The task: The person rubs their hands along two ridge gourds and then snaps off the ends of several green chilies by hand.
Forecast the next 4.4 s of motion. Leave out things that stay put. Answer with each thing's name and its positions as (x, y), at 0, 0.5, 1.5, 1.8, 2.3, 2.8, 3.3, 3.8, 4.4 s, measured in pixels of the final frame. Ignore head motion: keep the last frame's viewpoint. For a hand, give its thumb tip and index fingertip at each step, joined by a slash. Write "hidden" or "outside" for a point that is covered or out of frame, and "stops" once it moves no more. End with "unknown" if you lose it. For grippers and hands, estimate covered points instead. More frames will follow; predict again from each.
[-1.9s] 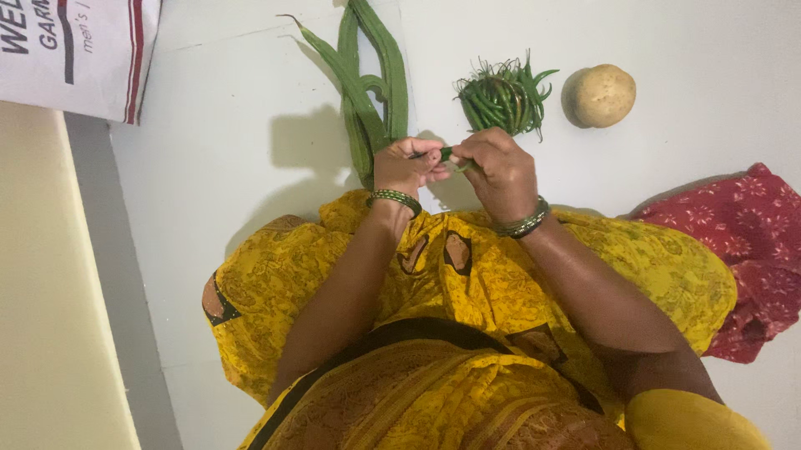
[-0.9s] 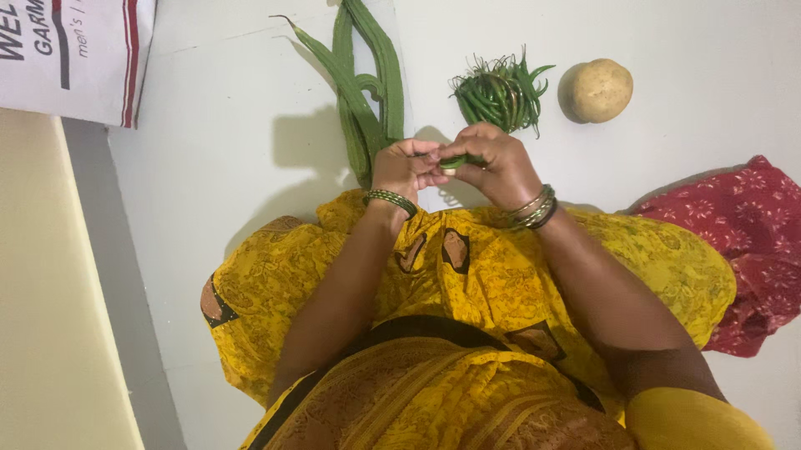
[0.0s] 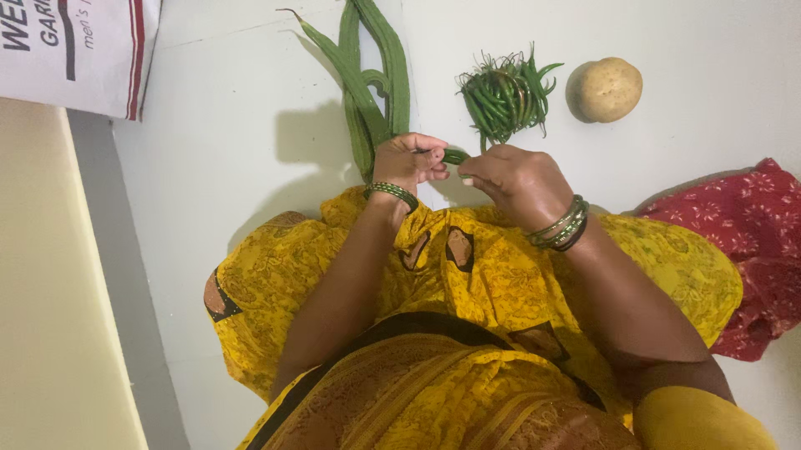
small bunch of green chilies: (456, 156) (458, 154) (454, 144) (446, 138) (456, 160) (453, 152) (460, 152) (466, 150) (459, 152)
left hand: (441, 147)/(442, 146) (441, 148)/(444, 145) (434, 142)/(437, 136) (426, 136)/(429, 132) (441, 155)/(447, 147) (437, 150)/(442, 144) (442, 147)/(443, 143) (442, 137)/(450, 133) (443, 144)/(443, 141)
right hand: (469, 179)/(463, 167) (489, 161)/(508, 94) (475, 159)/(468, 152) (510, 131)/(509, 111) (458, 158)/(457, 149) (468, 168)/(464, 164) (469, 163)/(465, 140) (464, 153)/(466, 142) (469, 155)/(465, 145)

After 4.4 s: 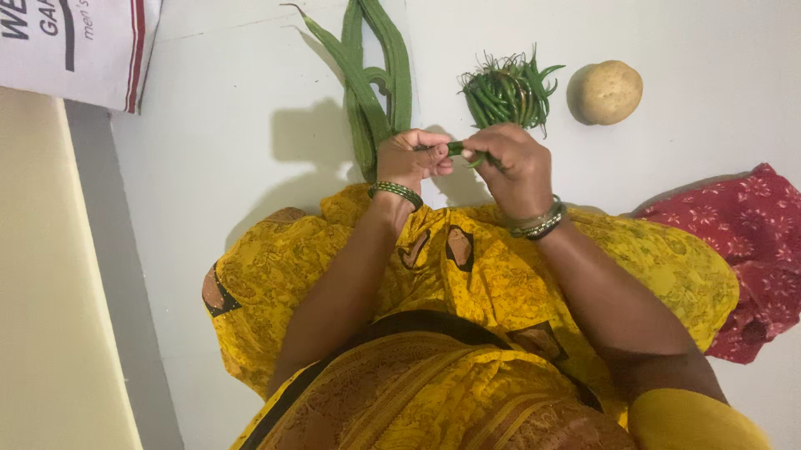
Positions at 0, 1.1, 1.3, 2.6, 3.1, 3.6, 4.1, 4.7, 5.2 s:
small bunch of green chilies: (463, 151) (459, 170) (454, 156) (462, 154) (461, 154) (457, 160) (460, 154) (464, 146) (454, 139)
left hand: (446, 143)/(447, 140) (447, 153)/(450, 151) (444, 147)/(446, 145) (441, 140)/(447, 140) (440, 140)/(445, 144) (442, 136)/(442, 125) (448, 143)/(451, 140) (450, 135)/(446, 128) (437, 125)/(440, 127)
right hand: (474, 155)/(469, 144) (449, 170)/(447, 154) (464, 161)/(466, 151) (460, 166)/(457, 174) (461, 157)/(461, 142) (455, 168)/(449, 181) (458, 159)/(450, 177) (463, 157)/(458, 168) (473, 145)/(470, 132)

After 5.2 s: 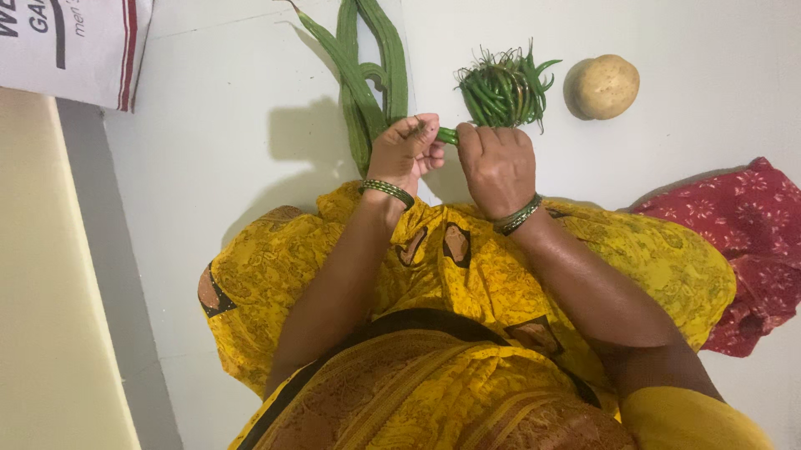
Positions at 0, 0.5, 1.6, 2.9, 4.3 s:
small bunch of green chilies: (451, 136) (452, 150) (431, 153) (534, 68) hidden
left hand: (433, 122)/(436, 124) (446, 142)/(449, 141) (418, 119)/(417, 124) (423, 130)/(415, 90) (452, 202)/(456, 192)
right hand: (469, 142)/(466, 129) (447, 160)/(443, 165) (437, 177)/(428, 189) (531, 83)/(538, 100) (707, 240)/(715, 250)

